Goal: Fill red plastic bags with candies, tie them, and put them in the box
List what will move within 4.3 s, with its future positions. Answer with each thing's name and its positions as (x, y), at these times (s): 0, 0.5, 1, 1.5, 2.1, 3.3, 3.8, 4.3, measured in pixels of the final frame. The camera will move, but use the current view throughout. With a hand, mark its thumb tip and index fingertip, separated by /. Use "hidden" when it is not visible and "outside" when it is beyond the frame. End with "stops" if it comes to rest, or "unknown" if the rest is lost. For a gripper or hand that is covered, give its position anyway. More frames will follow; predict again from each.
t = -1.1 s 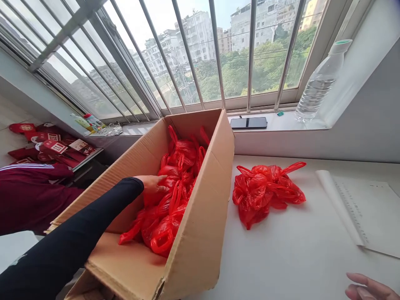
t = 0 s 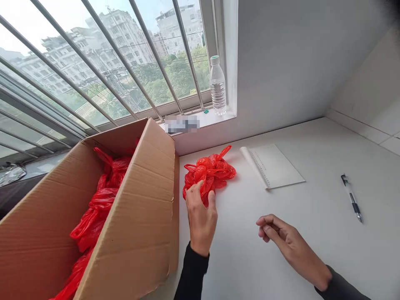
red plastic bag with candies: (204, 181) (228, 199) (259, 244) (262, 242) (273, 237) (266, 240) (254, 249) (254, 244)
left hand: (213, 203)/(209, 192) (228, 207)/(231, 204) (257, 249)/(260, 240) (251, 237)/(250, 235) (255, 240)/(253, 234) (267, 256)/(256, 236) (248, 260)/(250, 260) (252, 253)/(249, 261)
right hand: (267, 225)/(260, 228) (294, 222)/(282, 221) (280, 235)/(267, 230) (288, 225)/(282, 224) (329, 231)/(326, 224) unknown

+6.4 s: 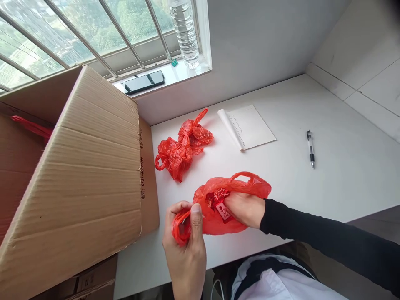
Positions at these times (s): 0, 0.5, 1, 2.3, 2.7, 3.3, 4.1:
left hand: (199, 205)/(194, 212) (202, 202)/(195, 202) (194, 202)/(195, 226) (202, 204)/(198, 191) (200, 203)/(196, 190) (205, 201)/(202, 190) (205, 201)/(202, 191)

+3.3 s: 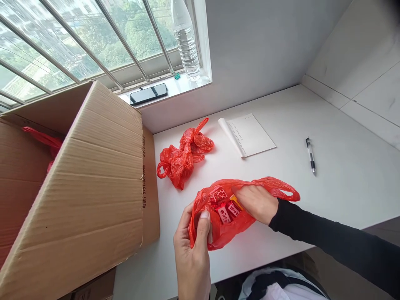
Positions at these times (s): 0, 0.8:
right hand: (246, 199)/(241, 201) (233, 185)/(243, 189)

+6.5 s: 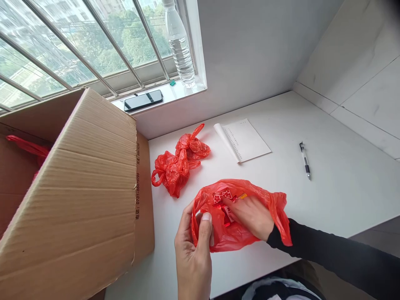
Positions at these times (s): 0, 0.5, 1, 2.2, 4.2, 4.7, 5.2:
left hand: (207, 211)/(200, 195) (206, 211)/(200, 195) (209, 212)/(203, 195) (203, 214)/(196, 197) (208, 211)/(201, 196) (208, 211)/(202, 197) (202, 211)/(189, 199)

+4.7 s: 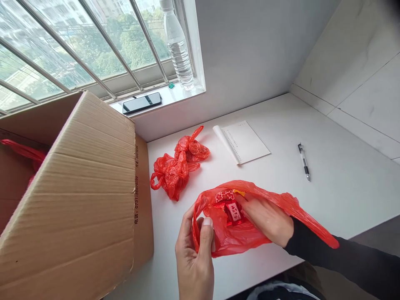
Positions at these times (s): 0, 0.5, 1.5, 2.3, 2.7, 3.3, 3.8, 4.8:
red plastic bag with candies: (234, 217) (236, 220) (252, 224) (241, 214) (242, 212) (242, 212) (241, 211) (238, 212)
left hand: (209, 215)/(202, 201) (203, 215)/(190, 203) (226, 229)/(225, 236) (218, 216)/(220, 229) (220, 213)/(223, 229) (220, 213)/(223, 226) (220, 213)/(223, 229) (211, 210)/(213, 225)

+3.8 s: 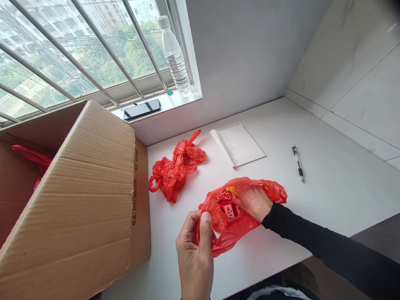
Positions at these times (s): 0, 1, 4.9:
red plastic bag with candies: (233, 212) (229, 213) (209, 214)
left hand: (209, 213)/(213, 229) (201, 209)/(203, 225) (219, 229)/(217, 211)
right hand: (235, 192)/(241, 199) (242, 204)/(241, 209) (229, 238)/(205, 236)

